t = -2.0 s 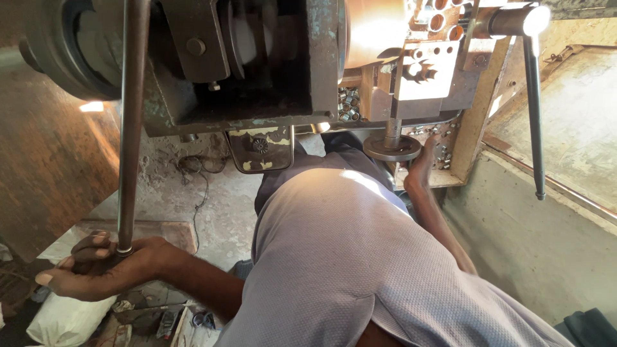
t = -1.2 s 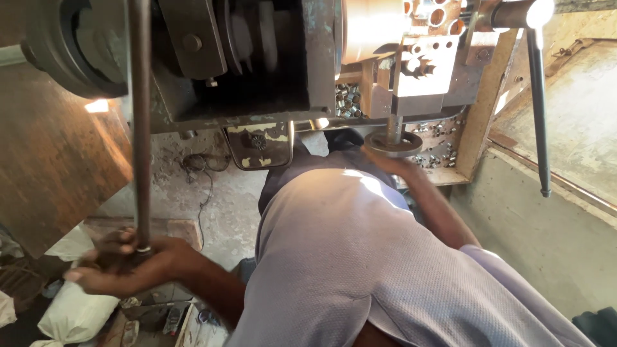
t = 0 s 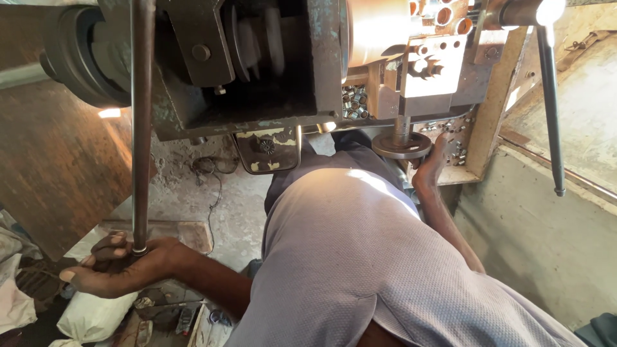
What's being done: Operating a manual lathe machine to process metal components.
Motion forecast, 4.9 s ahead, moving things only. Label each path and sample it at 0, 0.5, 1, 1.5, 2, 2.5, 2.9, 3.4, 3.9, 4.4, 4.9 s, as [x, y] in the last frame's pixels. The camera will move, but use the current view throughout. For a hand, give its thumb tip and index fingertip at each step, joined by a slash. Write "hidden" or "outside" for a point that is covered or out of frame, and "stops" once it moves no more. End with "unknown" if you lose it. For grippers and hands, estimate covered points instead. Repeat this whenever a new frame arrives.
left hand: [112, 239]/[66, 275] [115, 244]/[69, 273] [120, 242]/[74, 279] [133, 241]/[83, 282] [121, 242]/[63, 279] [108, 255]/[60, 282] [121, 240]/[64, 279] [117, 242]/[66, 276] [132, 243]/[83, 281] [112, 244]/[66, 276] [121, 241]/[68, 279]
right hand: [445, 137]/[415, 138] [397, 145]/[385, 158] [385, 157]/[378, 164] [365, 149]/[366, 157] [404, 156]/[398, 159] [432, 141]/[407, 145] [446, 135]/[414, 139] [378, 150]/[375, 151] [373, 152]/[372, 158] [399, 157]/[395, 155] [435, 140]/[410, 143]

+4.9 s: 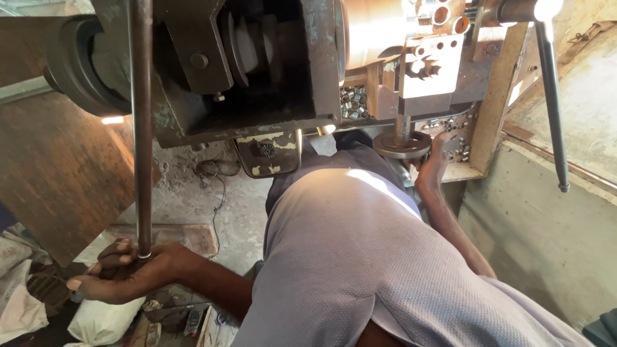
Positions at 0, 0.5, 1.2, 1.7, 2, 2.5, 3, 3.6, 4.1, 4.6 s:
left hand: [126, 247]/[75, 284] [115, 258]/[71, 284] [129, 246]/[79, 285] [116, 249]/[70, 283] [119, 248]/[70, 286] [128, 244]/[75, 283] [129, 247]/[77, 283] [129, 250]/[80, 287] [125, 245]/[71, 284] [124, 245]/[71, 286]
right hand: [437, 140]/[412, 144] [449, 135]/[417, 136] [380, 159]/[382, 157] [389, 162]/[387, 164] [381, 157]/[380, 152] [448, 133]/[418, 138] [424, 145]/[401, 153] [376, 161]/[374, 164] [391, 160]/[387, 171] [421, 146]/[400, 151]

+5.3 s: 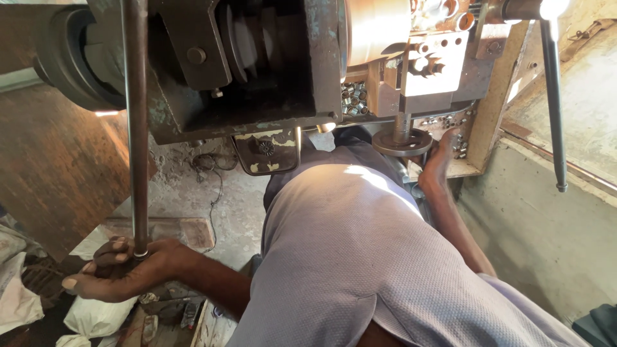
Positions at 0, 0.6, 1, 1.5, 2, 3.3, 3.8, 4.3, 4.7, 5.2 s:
left hand: [116, 256]/[72, 281] [121, 243]/[67, 283] [124, 242]/[69, 281] [114, 251]/[67, 280] [120, 245]/[73, 278] [119, 245]/[68, 283] [119, 243]/[68, 280] [124, 242]/[72, 281] [125, 242]/[71, 284] [121, 248]/[74, 281]
right hand: [452, 134]/[416, 135] [393, 156]/[389, 158] [375, 152]/[380, 151] [383, 156]/[383, 152] [447, 130]/[418, 132] [377, 153]/[376, 151] [388, 152]/[385, 152] [446, 130]/[415, 134] [416, 139]/[396, 147] [390, 156]/[385, 160]

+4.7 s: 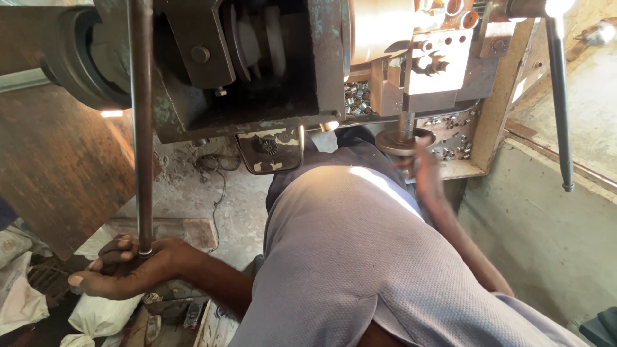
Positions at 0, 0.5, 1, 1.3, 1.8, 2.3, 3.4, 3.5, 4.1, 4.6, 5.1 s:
right hand: [419, 138]/[398, 146] [393, 155]/[388, 160] [382, 156]/[383, 164] [385, 148]/[388, 143] [452, 129]/[418, 131] [423, 136]/[401, 148] [401, 154]/[398, 157] [397, 149]/[399, 146] [451, 130]/[418, 134] [423, 139]/[402, 150] [393, 159]/[388, 165]

